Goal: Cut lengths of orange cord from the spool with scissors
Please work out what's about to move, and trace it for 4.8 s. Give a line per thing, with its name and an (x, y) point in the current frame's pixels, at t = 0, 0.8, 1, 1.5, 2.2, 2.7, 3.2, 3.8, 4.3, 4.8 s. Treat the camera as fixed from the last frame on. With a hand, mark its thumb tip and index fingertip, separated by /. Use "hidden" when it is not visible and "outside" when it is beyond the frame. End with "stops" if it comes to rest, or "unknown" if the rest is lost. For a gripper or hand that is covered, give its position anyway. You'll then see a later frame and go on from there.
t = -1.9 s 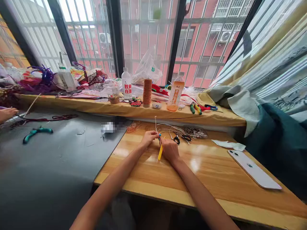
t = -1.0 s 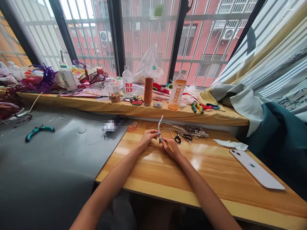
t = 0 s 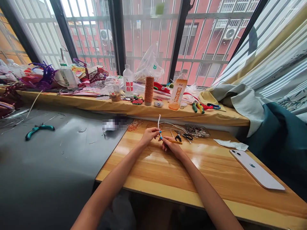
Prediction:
yellow tweezers: (175, 142) (179, 138) (177, 140) (173, 142) (176, 139) (181, 138) (183, 137) (170, 147) (172, 147) (171, 145)
curved white cord piece: (159, 126) (158, 125) (158, 125) (158, 126) (162, 126) (163, 134) stops
right hand: (161, 138)/(159, 141) (165, 138)/(164, 142) (163, 138)/(161, 141) (162, 139)/(158, 142) (164, 138)/(161, 142) (166, 137)/(164, 141) (168, 137)/(166, 141) (165, 137)/(163, 133) (169, 139)/(165, 138) (165, 138)/(163, 141)

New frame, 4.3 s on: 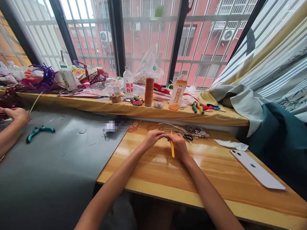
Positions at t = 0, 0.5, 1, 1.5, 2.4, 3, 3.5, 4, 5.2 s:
yellow tweezers: (172, 148) (172, 145) (173, 145) (191, 145) (202, 147) stops
left hand: (163, 135)/(165, 134) (164, 137)/(165, 138) (158, 137)/(160, 137) (160, 137)/(162, 137) (149, 130)/(152, 124) (151, 131)/(155, 127) (155, 128)/(160, 124) (153, 131)/(157, 131) (157, 138)/(161, 134)
right hand: (170, 139)/(165, 139) (165, 139)/(163, 142) (168, 138)/(168, 137) (195, 140)/(202, 130) (169, 135)/(166, 134) (172, 129)/(169, 128) (177, 126)/(175, 126) (176, 127)/(174, 128) (171, 128)/(169, 129)

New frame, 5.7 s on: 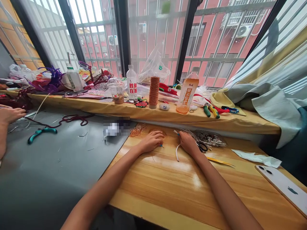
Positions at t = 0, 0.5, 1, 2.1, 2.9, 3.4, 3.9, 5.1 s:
orange cord spool: (154, 93) (154, 93) (154, 93) (155, 91) (162, 152) (163, 158) (164, 162) (161, 164)
curved white cord piece: (178, 148) (177, 148) (176, 147) (177, 143) (182, 141) stops
left hand: (161, 144)/(163, 145) (156, 146)/(162, 146) (153, 178)/(160, 160) (160, 96)/(152, 91) (168, 174)/(169, 159) (156, 99)/(156, 82) (172, 138)/(173, 145) (146, 180)/(151, 170)
right hand: (181, 137)/(179, 138) (181, 136)/(179, 138) (181, 136)/(179, 138) (188, 140)/(186, 133) (184, 148)/(171, 132) (163, 161)/(163, 135) (157, 168)/(157, 145) (196, 147)/(199, 148)

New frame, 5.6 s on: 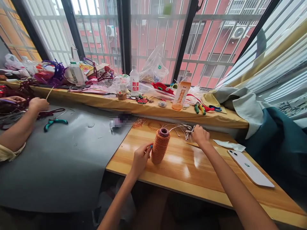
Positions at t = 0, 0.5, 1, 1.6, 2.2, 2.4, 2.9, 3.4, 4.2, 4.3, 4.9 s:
black-handled scissors: (194, 130) (196, 115) (205, 119) (214, 119) (210, 136) (191, 170) (200, 187) (172, 229) (138, 200) (136, 191) (159, 186)
small bundle of white cords: (188, 132) (193, 129) (202, 131) (210, 140) (189, 150) stops
left hand: (151, 147)/(155, 144) (145, 150)/(148, 147) (145, 150)/(148, 148) (146, 151)/(148, 149) (144, 150)/(147, 148) (146, 161)/(150, 155) (147, 185)/(152, 181) (134, 185)/(139, 185) (97, 183)/(97, 181) (92, 182)/(93, 180) (81, 182)/(81, 180)
right hand: (196, 131)/(197, 130) (199, 119)/(194, 114) (208, 119)/(207, 118) (212, 124)/(220, 118) (201, 132)/(200, 135) (180, 166)/(182, 161) (191, 180)/(188, 175) outside (134, 191)/(127, 210) (133, 182)/(126, 199) (159, 178)/(150, 190)

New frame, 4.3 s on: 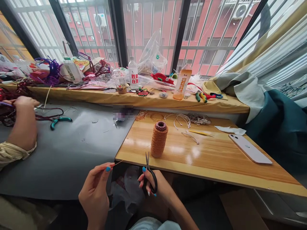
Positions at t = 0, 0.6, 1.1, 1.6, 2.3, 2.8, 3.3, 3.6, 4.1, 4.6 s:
black-handled scissors: (148, 172) (169, 167) (162, 161) (164, 154) (188, 180) (200, 184) (205, 169) (196, 173) (178, 174) (168, 150)
cut length of orange cord: hidden hidden hidden (113, 167) (159, 113) (155, 110) (158, 117) stops
left hand: (108, 168)/(107, 167) (98, 168)/(96, 167) (96, 168)/(94, 167) (96, 168)/(94, 167) (159, 107)/(159, 108) (151, 104)/(150, 105) (165, 137)/(168, 137) (166, 136)/(167, 136) (150, 140)/(152, 142) (138, 142)/(139, 144)
right hand: (143, 167)/(138, 182) (167, 162)/(160, 173) (158, 155)/(155, 169) (157, 151)/(162, 164) (180, 183)/(185, 191) (192, 186)/(193, 194) (191, 165)/(191, 165) (185, 172)/(184, 171) (172, 171)/(166, 179) (164, 145)/(157, 152)

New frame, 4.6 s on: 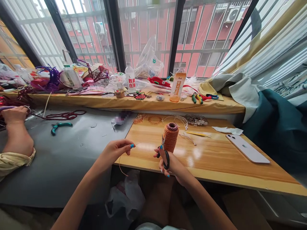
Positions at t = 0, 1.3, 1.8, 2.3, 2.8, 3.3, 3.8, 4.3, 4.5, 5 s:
black-handled scissors: (164, 152) (175, 160) (173, 151) (175, 172) (213, 178) (209, 171) (166, 164) (190, 170) (191, 171) (179, 167)
cut length of orange cord: hidden hidden (114, 169) (146, 124) (152, 117) (156, 120) stops
left hand: (134, 145)/(135, 148) (124, 153)/(126, 155) (126, 153)/(127, 157) (146, 125)/(147, 127) (151, 112)/(149, 111) (173, 137)/(174, 137) (174, 136)/(178, 127) (164, 134)/(170, 133) (159, 128)/(165, 127) (137, 118)/(140, 115)
right hand: (158, 147)/(153, 155) (167, 156)/(168, 168) (165, 146)/(169, 160) (166, 175)/(175, 186) (204, 177)/(209, 190) (198, 169)/(195, 176) (175, 169)/(169, 163) (196, 177)/(196, 172) (188, 178)/(192, 168) (170, 169)/(170, 166)

